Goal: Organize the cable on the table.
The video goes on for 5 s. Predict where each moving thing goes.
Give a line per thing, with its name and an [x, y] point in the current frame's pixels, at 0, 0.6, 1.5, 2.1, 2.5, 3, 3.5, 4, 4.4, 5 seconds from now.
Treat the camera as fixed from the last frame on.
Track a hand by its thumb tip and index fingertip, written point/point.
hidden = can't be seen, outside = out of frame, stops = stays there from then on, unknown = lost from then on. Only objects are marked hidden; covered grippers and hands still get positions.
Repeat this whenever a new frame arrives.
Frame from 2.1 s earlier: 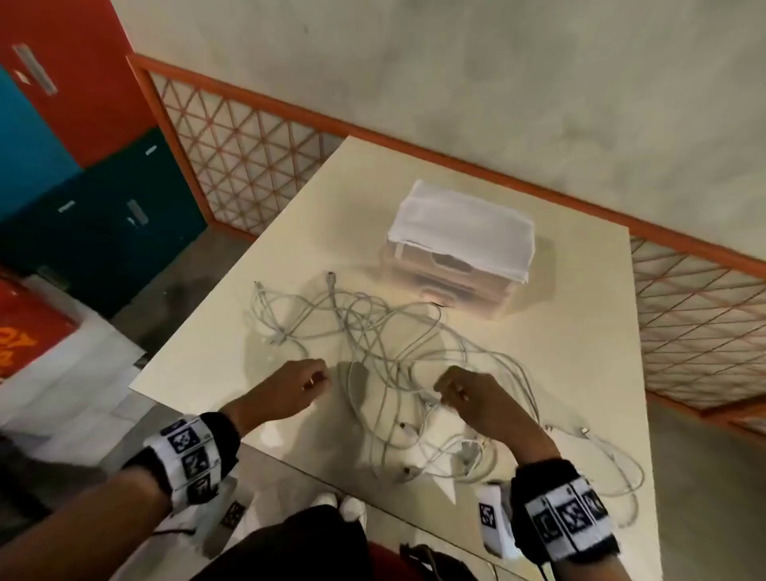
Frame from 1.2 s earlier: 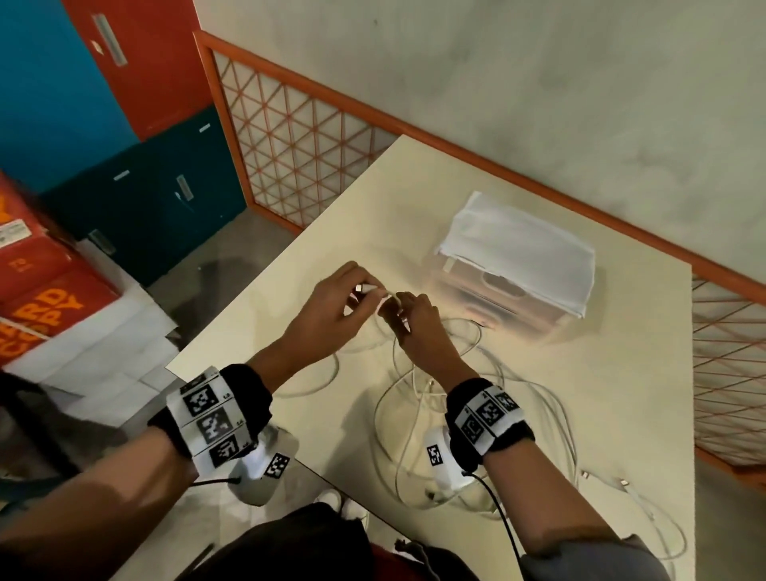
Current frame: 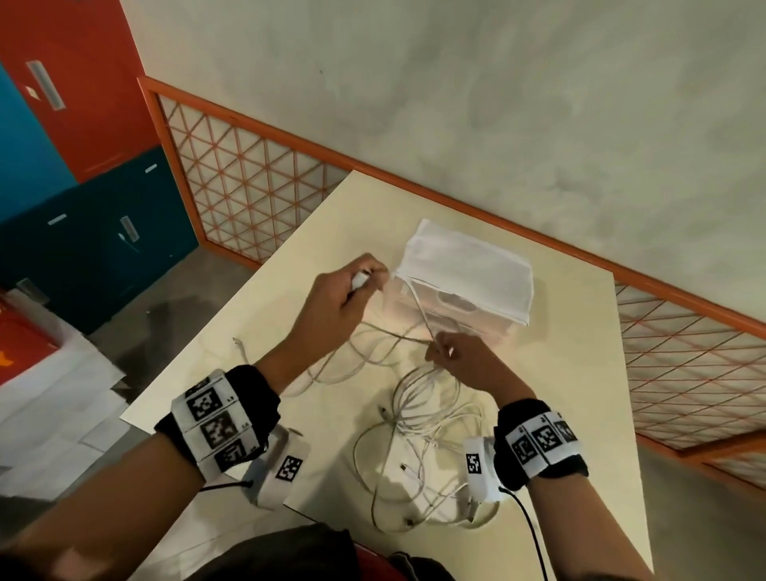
bunch of white cables: [413, 401] [437, 403] [440, 407] [443, 412] [437, 415] [408, 402] [390, 362] [381, 354] [372, 358] [372, 382]
left hand: [379, 272]/[381, 288] [341, 329]/[325, 310] [355, 299]/[349, 309] [437, 334]/[447, 321] [394, 346]/[376, 367] [297, 348]/[302, 377] [236, 313]/[239, 344] [220, 293]/[225, 318] [240, 300]/[238, 328] [323, 292]/[334, 298]
right hand: [432, 354]/[429, 363] [485, 326]/[479, 325] [491, 371]/[490, 375] [474, 328]/[462, 322] [487, 356]/[482, 384] [443, 362]/[438, 357] [321, 321]/[315, 330] [316, 329]/[331, 322] [353, 307]/[364, 296] [322, 318]/[333, 308]

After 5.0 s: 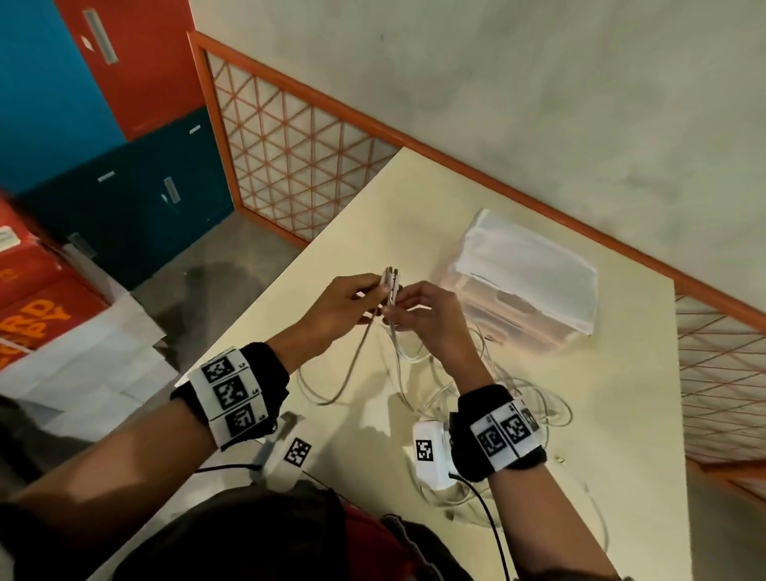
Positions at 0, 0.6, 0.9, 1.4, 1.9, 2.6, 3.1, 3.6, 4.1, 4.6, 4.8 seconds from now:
bunch of white cables: [431, 383] [459, 422] [469, 438] [465, 445] [479, 440] [485, 414] [493, 427] [478, 411] [485, 431] [475, 415] [488, 421]
left hand: [388, 285]/[397, 292] [409, 313]/[412, 322] [429, 323]/[436, 338] [382, 268]/[404, 298] [480, 389]/[447, 381] [383, 311]/[374, 321] [414, 315]/[394, 292] [405, 318]/[407, 281] [465, 331]/[459, 361] [391, 280]/[388, 309] [397, 310]/[387, 322]
right hand: [384, 312]/[396, 302] [421, 333]/[430, 332] [425, 349]/[435, 350] [460, 379]/[468, 403] [495, 354]/[492, 365] [553, 347]/[542, 369] [534, 339]/[525, 357] [520, 363]/[521, 376] [485, 358]/[479, 364] [530, 368]/[522, 376] [643, 322]/[623, 333]

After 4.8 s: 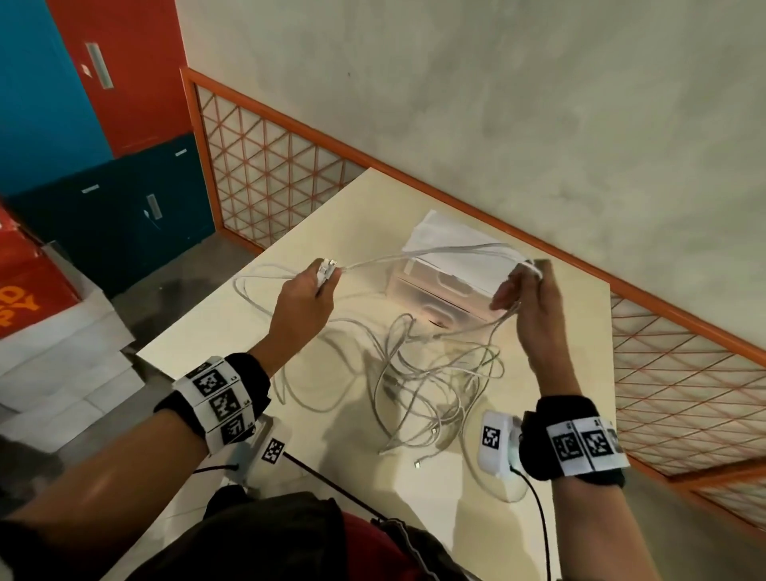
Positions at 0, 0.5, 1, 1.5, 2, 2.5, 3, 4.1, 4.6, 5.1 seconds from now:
bunch of white cables: [413, 359] [406, 374] [391, 374] [352, 347] [393, 369] [409, 347] [409, 337] [386, 327] [357, 326] [373, 346]
left hand: [337, 266]/[330, 280] [297, 258]/[293, 268] [349, 282]/[346, 278] [358, 211]/[365, 252] [385, 342]/[369, 329] [316, 225]/[319, 241] [332, 252]/[304, 230] [286, 225]/[294, 244] [273, 221]/[270, 242] [294, 233]/[290, 248]
right hand: [532, 268]/[515, 275] [499, 315]/[517, 320] [458, 430]/[467, 355] [323, 360]/[333, 366] [391, 321]/[408, 334] [422, 326]/[436, 344] [456, 222]/[447, 250] [458, 294]/[444, 299] [412, 356]/[410, 319] [405, 423]/[405, 407]

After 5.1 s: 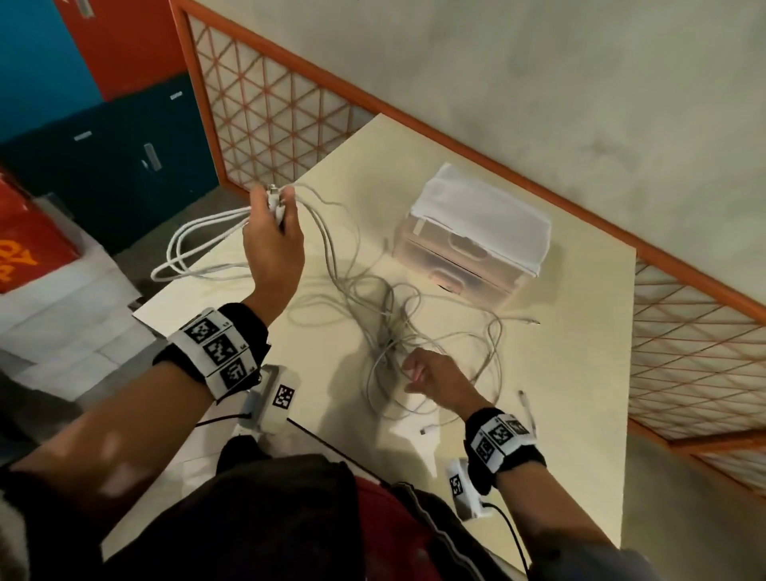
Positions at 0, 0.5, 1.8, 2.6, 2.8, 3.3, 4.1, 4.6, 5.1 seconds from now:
bunch of white cables: [377, 314] [390, 318] [406, 314] [397, 315] [389, 313] [378, 311] [395, 295] [388, 313] [390, 301]
left hand: [288, 188]/[285, 205] [341, 235]/[323, 224] [374, 225]/[378, 257] [402, 245]/[406, 268] [404, 240]/[410, 260] [385, 201]/[389, 224] [285, 194]/[293, 202] [400, 231]/[397, 236] [420, 250]/[409, 264]
right hand: [409, 391]/[410, 375] [458, 300]/[450, 293] [518, 306]/[490, 307] [452, 264]/[444, 257] [422, 273]/[419, 264] [390, 310]/[389, 301] [520, 268]/[520, 278] [449, 289]/[443, 292] [442, 283]/[434, 294]

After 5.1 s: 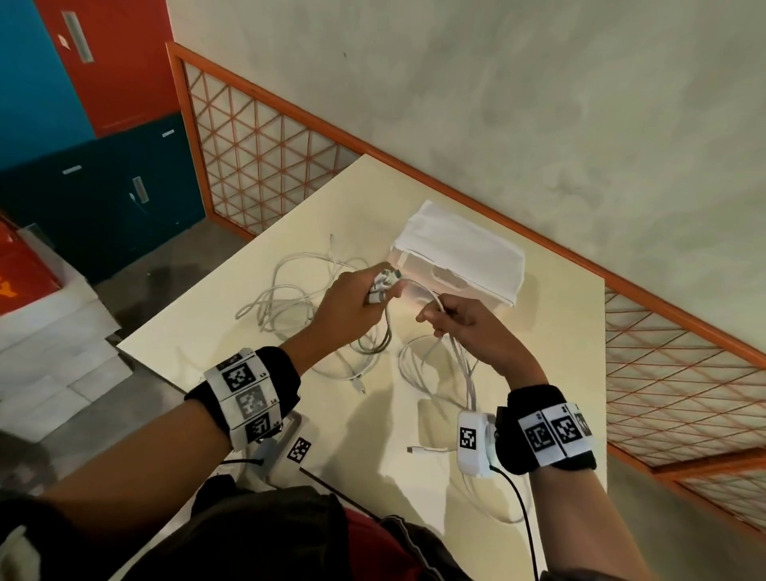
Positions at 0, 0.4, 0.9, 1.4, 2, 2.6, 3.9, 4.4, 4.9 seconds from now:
bunch of white cables: [377, 329] [369, 313] [376, 316] [378, 313] [377, 326] [361, 314] [361, 336] [361, 340] [368, 336]
left hand: [405, 281]/[395, 294] [347, 202]/[349, 223] [326, 198]/[331, 221] [308, 199]/[315, 219] [376, 251]/[351, 222] [364, 242]/[350, 258] [397, 297]/[399, 308] [404, 299]/[399, 317] [417, 294]/[423, 307]
right hand: [426, 311]/[419, 322] [441, 361]/[448, 363] [475, 360]/[475, 370] [490, 361]/[500, 383] [465, 334]/[456, 349] [463, 331]/[453, 325] [459, 295]/[452, 287] [410, 295]/[417, 278] [433, 280]/[415, 275]

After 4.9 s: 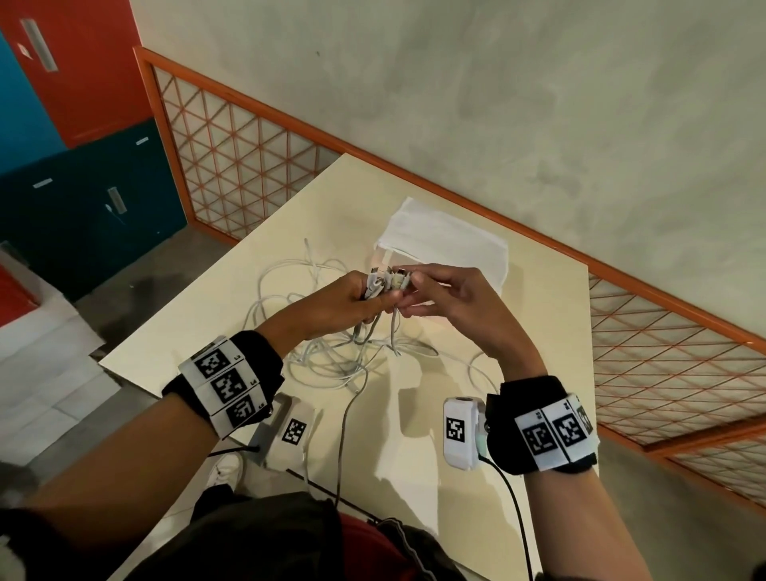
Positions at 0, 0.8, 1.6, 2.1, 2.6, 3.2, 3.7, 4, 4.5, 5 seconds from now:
bunch of white cables: [353, 338] [359, 334] [359, 327] [356, 329] [356, 331] [361, 323] [387, 323] [397, 330] [433, 287] [414, 318]
left hand: [400, 292]/[406, 305] [413, 299]/[423, 316] [414, 281]/[399, 298] [412, 287]/[397, 303] [419, 298]/[418, 306] [411, 213]/[409, 241] [408, 282]/[381, 266] [401, 298]/[392, 292] [328, 220]/[322, 228] [400, 297]/[395, 264]
right hand: [414, 278]/[397, 274] [405, 277]/[400, 281] [414, 253]/[396, 257] [404, 270]/[405, 270] [396, 262]/[395, 257] [349, 316]/[356, 323] [412, 313]/[437, 326] [423, 300]/[439, 311] [478, 300]/[488, 339] [457, 295]/[468, 330]

